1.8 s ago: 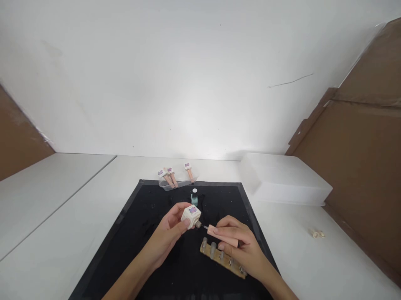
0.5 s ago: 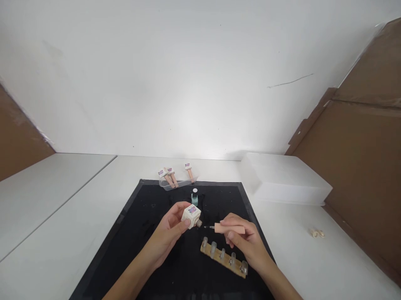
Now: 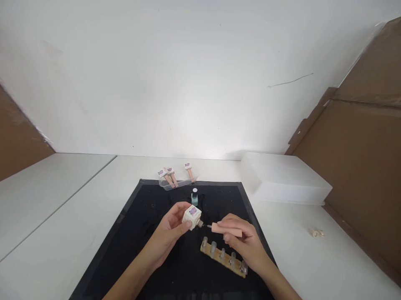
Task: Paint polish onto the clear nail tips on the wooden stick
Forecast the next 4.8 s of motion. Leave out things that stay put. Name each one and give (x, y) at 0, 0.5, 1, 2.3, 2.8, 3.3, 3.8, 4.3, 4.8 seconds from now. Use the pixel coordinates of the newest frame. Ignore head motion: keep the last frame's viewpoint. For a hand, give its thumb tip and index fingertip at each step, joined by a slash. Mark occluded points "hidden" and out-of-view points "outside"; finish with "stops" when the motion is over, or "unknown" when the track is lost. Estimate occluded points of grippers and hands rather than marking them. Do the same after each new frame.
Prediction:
pink polish brush cap: (225, 230) (224, 230) (226, 231) (231, 223) (232, 222) (231, 223) (232, 223) (234, 220) (234, 219)
left hand: (193, 218)/(192, 208) (195, 223)/(193, 210) (195, 222)/(194, 211) (192, 222)/(189, 216) (189, 230)/(189, 219) (184, 229)/(193, 217) (181, 226)/(192, 210) (197, 256)/(213, 223) (197, 262)/(209, 220)
right hand: (223, 233)/(215, 227) (222, 234)/(215, 227) (223, 232)/(216, 229) (231, 221)/(224, 219) (232, 220)/(225, 218) (232, 220)/(225, 219) (232, 221)/(225, 220) (234, 218)/(227, 216) (234, 217)/(227, 216)

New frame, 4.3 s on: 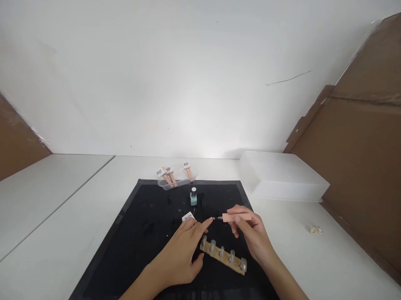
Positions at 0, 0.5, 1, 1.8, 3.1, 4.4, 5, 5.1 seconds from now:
pink polish brush cap: (234, 217) (234, 217) (237, 215) (237, 215) (237, 216) (237, 221) (233, 233) (233, 233)
wooden stick with clear nail tips: (222, 256) (222, 256) (224, 261) (228, 257) (223, 256) (215, 268) stops
left hand: (197, 254)/(214, 221) (198, 260)/(209, 218) (202, 265)/(212, 232) (216, 270)/(215, 244) (222, 260)/(217, 245) (208, 243)/(208, 243) (208, 248)/(210, 249) (207, 250)/(210, 249)
right hand: (234, 215)/(228, 214) (234, 214)/(227, 214) (238, 211)/(231, 212) (239, 211)/(231, 211) (239, 211)/(232, 211) (239, 219)/(233, 222) (230, 226)/(223, 232) (230, 228)/(224, 237)

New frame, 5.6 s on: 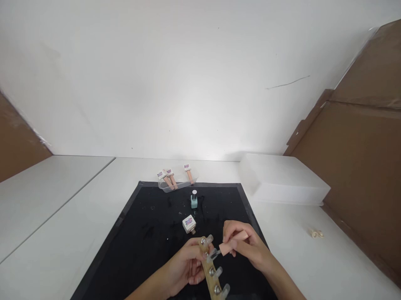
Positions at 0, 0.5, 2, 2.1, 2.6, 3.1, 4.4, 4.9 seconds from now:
right hand: (230, 241)/(225, 246) (226, 239)/(226, 246) (229, 231)/(230, 239) (228, 230)/(228, 239) (221, 228)/(224, 238) (223, 225)/(226, 237) (230, 244)/(222, 243) (226, 246)/(219, 246)

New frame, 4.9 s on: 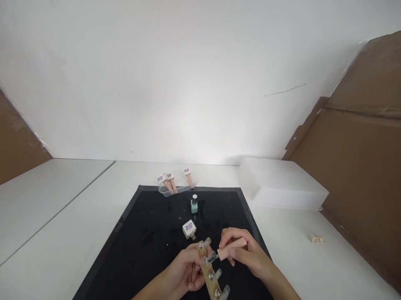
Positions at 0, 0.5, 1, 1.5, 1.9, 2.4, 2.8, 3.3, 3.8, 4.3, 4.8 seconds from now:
pink polish brush cap: (230, 249) (229, 249) (229, 251) (233, 243) (231, 250) (232, 246) (233, 241) (234, 238) (231, 239) (229, 244) (228, 246)
right hand: (227, 252)/(220, 252) (226, 252)/(220, 254) (225, 255)/(219, 257) (233, 248)/(227, 251) (229, 253)/(223, 255) (232, 251)/(225, 255) (229, 237)/(226, 244) (228, 232)/(228, 240) (225, 233)/(225, 241) (223, 242)/(221, 250) (225, 245)/(221, 250)

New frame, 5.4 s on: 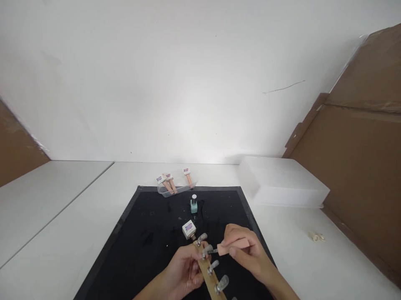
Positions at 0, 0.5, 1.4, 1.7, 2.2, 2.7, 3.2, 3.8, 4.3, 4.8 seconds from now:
wooden stick with clear nail tips: (209, 273) (208, 273) (207, 273) (207, 275) (208, 276) (209, 275) (209, 275) (208, 276) (213, 283) (214, 283)
left hand: (203, 256)/(204, 254) (202, 257)/(204, 256) (200, 256)/(203, 257) (201, 259)/(201, 257) (201, 260)/(204, 257) (203, 259)/(207, 256) (202, 258)/(205, 256) (202, 260)/(202, 257) (208, 272)/(211, 264) (209, 273)/(210, 264)

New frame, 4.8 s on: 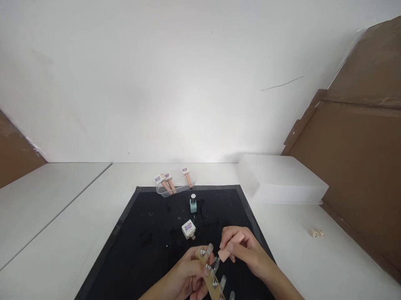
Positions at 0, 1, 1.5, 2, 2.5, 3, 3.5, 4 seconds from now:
pink polish brush cap: (229, 248) (231, 242) (231, 243) (234, 247) (232, 246) (235, 253) (234, 256) (233, 250)
wooden stick with clear nail tips: (214, 283) (213, 287) (215, 290) (215, 291) (216, 291) (214, 288) stops
left hand: (208, 273)/(209, 264) (208, 277)/(211, 268) (209, 281)/(212, 269) (214, 284)/(213, 272) (217, 286)/(212, 272) (215, 283)/(212, 269) stops
right hand: (225, 244)/(220, 253) (225, 234)/(225, 244) (225, 235)/(224, 246) (227, 237)/(227, 250) (223, 237)/(225, 247) (230, 245)/(228, 258) (227, 249)/(225, 260) (227, 243)/(225, 257)

